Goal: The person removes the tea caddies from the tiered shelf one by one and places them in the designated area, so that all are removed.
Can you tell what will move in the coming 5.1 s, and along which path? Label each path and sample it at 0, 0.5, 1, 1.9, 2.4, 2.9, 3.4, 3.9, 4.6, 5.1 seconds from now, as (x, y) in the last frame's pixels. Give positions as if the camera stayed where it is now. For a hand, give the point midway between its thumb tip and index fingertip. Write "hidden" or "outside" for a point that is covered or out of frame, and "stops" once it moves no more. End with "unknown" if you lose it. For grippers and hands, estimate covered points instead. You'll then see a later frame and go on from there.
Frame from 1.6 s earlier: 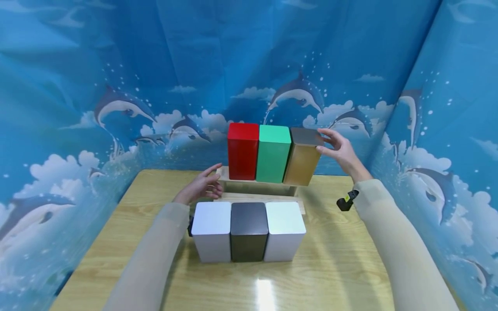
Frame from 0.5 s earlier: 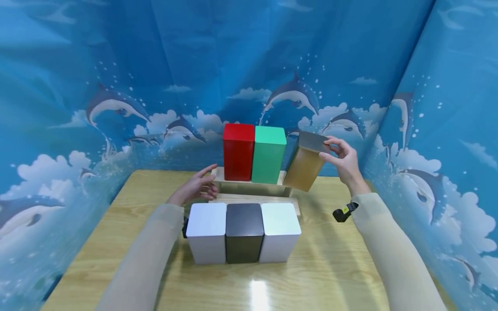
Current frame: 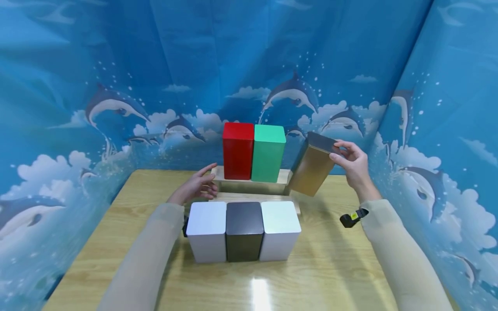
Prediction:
gold tea caddy: (314, 165) (316, 175) (321, 185) (323, 207) (321, 219) (316, 227) (314, 230) stops
right hand: (333, 150) (337, 160) (338, 173) (337, 196) (336, 209) (331, 218) (328, 222) (328, 224) (330, 214) (330, 201)

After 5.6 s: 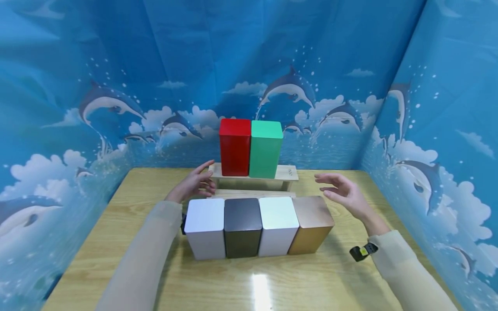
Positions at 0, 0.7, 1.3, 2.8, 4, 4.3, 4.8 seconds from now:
green tea caddy: (265, 149) (265, 149) (265, 149) (265, 149) (268, 151) (273, 149) (280, 150)
right hand: (322, 185) (316, 170) (309, 151) (278, 133) (279, 133) (286, 131) (295, 132)

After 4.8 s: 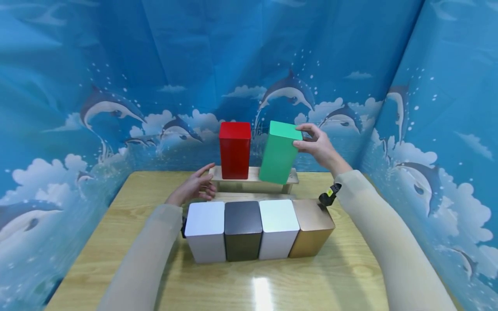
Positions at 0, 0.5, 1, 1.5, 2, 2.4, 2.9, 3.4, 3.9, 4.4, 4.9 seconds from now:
green tea caddy: (279, 153) (285, 159) (286, 165) (289, 166) (306, 167) (325, 164) (346, 174) (352, 191) (350, 206) (349, 213) (345, 222)
right hand: (294, 134) (300, 140) (299, 147) (304, 149) (325, 152) (348, 153) (373, 164) (376, 180) (368, 195) (367, 205) (362, 213)

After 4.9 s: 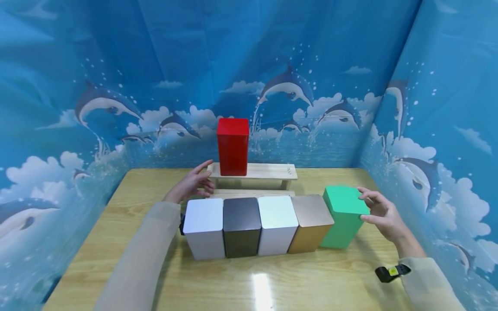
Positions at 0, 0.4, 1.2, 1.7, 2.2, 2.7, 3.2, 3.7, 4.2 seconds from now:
right hand: (361, 209) (359, 214) (364, 208) (367, 196) (362, 187) (347, 177) (327, 169) (305, 156) (284, 147)

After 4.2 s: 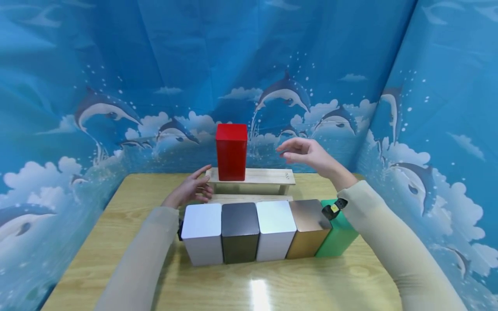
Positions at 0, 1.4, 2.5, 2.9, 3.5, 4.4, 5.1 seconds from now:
red tea caddy: (231, 152) (231, 152) (231, 153) (231, 155) (239, 157) (253, 158) (277, 149)
right hand: (282, 152) (250, 134) (241, 137) (242, 139) (251, 138) (268, 140) (297, 131)

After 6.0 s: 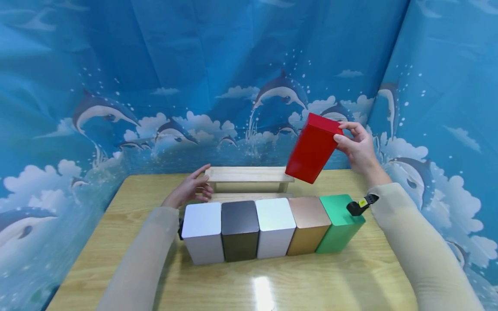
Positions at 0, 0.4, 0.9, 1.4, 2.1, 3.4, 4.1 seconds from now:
red tea caddy: (314, 149) (330, 155) (344, 164) (356, 176) (369, 196) (373, 222) (370, 220)
right hand: (338, 130) (355, 137) (368, 150) (378, 167) (387, 189) (394, 212) (387, 206)

